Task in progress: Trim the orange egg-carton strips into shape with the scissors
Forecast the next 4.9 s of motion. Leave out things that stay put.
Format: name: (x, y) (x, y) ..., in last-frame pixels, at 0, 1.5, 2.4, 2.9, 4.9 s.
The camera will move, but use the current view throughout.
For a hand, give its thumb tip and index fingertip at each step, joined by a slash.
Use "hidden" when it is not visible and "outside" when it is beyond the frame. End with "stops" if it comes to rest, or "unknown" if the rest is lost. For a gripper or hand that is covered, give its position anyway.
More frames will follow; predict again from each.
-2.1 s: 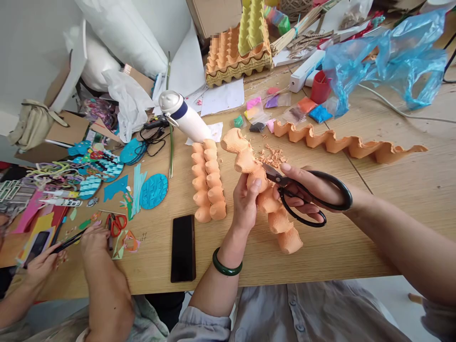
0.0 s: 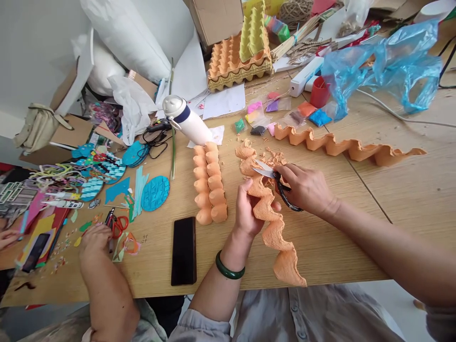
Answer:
black-handled scissors: (277, 179) (277, 179) (279, 179) (279, 178) (291, 182)
left hand: (252, 177)/(266, 176) (254, 176)/(266, 177) (265, 179)/(271, 182) (261, 177)/(268, 183) (261, 174)/(262, 172)
right hand: (280, 180)/(274, 172) (275, 180)/(276, 176) (277, 178)/(276, 172) (275, 177)/(278, 175) (272, 163)/(279, 189)

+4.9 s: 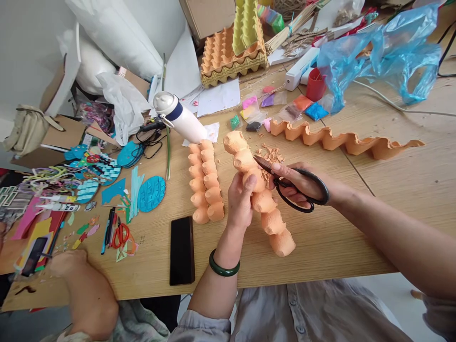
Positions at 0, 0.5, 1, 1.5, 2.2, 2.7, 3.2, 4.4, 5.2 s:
black-handled scissors: (286, 179) (295, 184) (294, 187) (289, 189) (280, 173) (278, 175) (280, 175) (278, 180) (287, 173)
orange egg-carton strip: (259, 193) (253, 191) (255, 191) (258, 191) (248, 194) (250, 184) (254, 185) (251, 208) (252, 207)
left hand: (255, 171)/(257, 169) (247, 173)/(246, 160) (256, 176)/(243, 159) (258, 175)/(250, 166) (232, 167)/(244, 165) (230, 165)/(237, 163) (239, 167)/(243, 172) (221, 169)/(235, 173) (225, 166)/(241, 162)
right hand: (267, 160)/(275, 186) (272, 161)/(268, 194) (273, 159)/(278, 202) (265, 163)/(273, 200) (267, 164)/(270, 178) (267, 165)/(274, 179) (270, 163)/(273, 178) (266, 183)/(264, 171) (262, 185)/(302, 192)

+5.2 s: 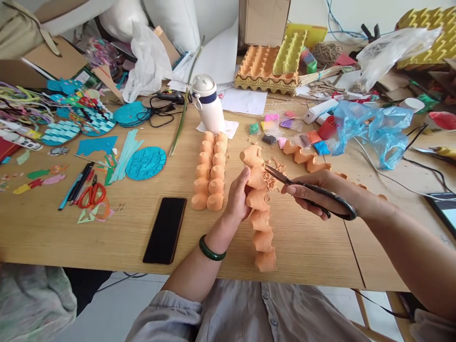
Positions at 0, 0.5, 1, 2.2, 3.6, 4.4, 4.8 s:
black-handled scissors: (304, 188) (302, 186) (301, 183) (313, 183) (301, 192) (293, 184) (290, 182)
orange egg-carton strip: (259, 207) (258, 208) (257, 209) (253, 211) (249, 214) (262, 205) (264, 205)
left hand: (247, 165)/(260, 166) (247, 165)/(258, 168) (245, 162)/(258, 165) (260, 166)/(264, 179) (250, 164)/(262, 174) (252, 165)/(259, 164) (253, 167)/(258, 169)
right hand: (282, 191)/(308, 206) (275, 192)/(308, 203) (279, 189)/(304, 198) (291, 193)/(323, 198) (288, 191)/(286, 200) (273, 155)/(270, 189) (279, 154)/(270, 179)

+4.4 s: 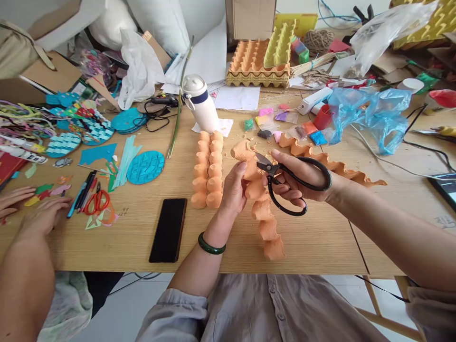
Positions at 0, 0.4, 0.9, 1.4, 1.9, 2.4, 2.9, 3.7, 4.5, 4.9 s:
black-handled scissors: (287, 175) (285, 173) (282, 179) (286, 186) (285, 188) (285, 188) (293, 186) (286, 176) (280, 174) (286, 177)
orange egg-carton strip: (259, 199) (261, 199) (258, 196) (262, 197) (265, 198) (268, 199) (268, 199) (264, 199) (254, 213) (264, 209)
right hand: (265, 148)/(265, 182) (273, 146)/(265, 172) (261, 170)/(276, 188) (257, 181)/(285, 194) (258, 186)/(290, 196) (261, 185)/(291, 196) (273, 163)/(274, 193) (265, 174)/(277, 178) (268, 173)/(271, 177) (265, 154)/(268, 184)

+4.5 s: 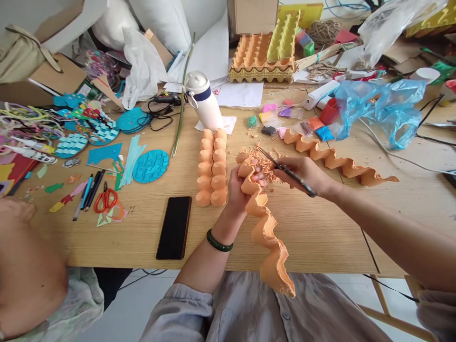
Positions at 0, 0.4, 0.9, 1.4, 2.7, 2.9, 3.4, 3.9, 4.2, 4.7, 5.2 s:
black-handled scissors: (285, 171) (292, 174) (289, 168) (286, 165) (293, 168) (295, 168) (294, 161) (290, 160) (273, 168) stops
orange egg-carton strip: (259, 211) (269, 207) (271, 202) (273, 201) (258, 209) (260, 207) (262, 206) (255, 211) (252, 213) stops
left hand: (244, 159)/(255, 164) (245, 161)/(259, 163) (244, 161)/(261, 157) (248, 161)/(264, 157) (242, 159)/(254, 161) (244, 159)/(258, 160) (248, 160)/(263, 165) (247, 161)/(260, 164) (246, 162)/(257, 163) (250, 162)/(257, 161) (255, 165)/(261, 163)
right hand: (273, 170)/(276, 175) (271, 151)/(274, 181) (266, 146)/(270, 176) (264, 146)/(274, 169) (272, 153)/(279, 175) (275, 143)/(280, 179) (267, 144)/(279, 169) (267, 162)/(285, 170) (271, 170)/(271, 163) (273, 167)/(270, 161) (275, 170)/(275, 166)

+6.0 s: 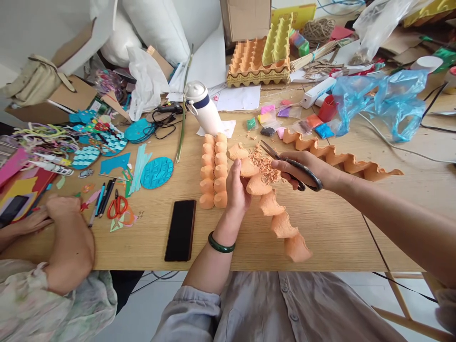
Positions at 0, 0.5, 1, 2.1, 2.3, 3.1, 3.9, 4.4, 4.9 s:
black-handled scissors: (288, 165) (267, 168) (270, 169) (282, 177) (282, 176) (284, 178) (288, 181) (295, 166) (302, 159)
orange egg-carton strip: (266, 198) (275, 193) (283, 195) (298, 200) (301, 201) (307, 205) (310, 211) (295, 203) (263, 198)
left hand: (237, 157)/(248, 152) (249, 161)/(248, 162) (253, 161)/(251, 156) (270, 168)/(266, 162) (273, 171)/(270, 162) (280, 176)/(280, 168) (283, 179)/(282, 187) (268, 169)/(269, 162) (257, 147)/(261, 143)
right hand: (266, 160)/(282, 176) (258, 172)/(271, 160) (254, 174)/(270, 165) (270, 180)/(289, 177) (267, 181)/(284, 175) (280, 179)/(286, 173) (274, 178)/(291, 177) (274, 163)/(292, 173) (284, 158)/(290, 156)

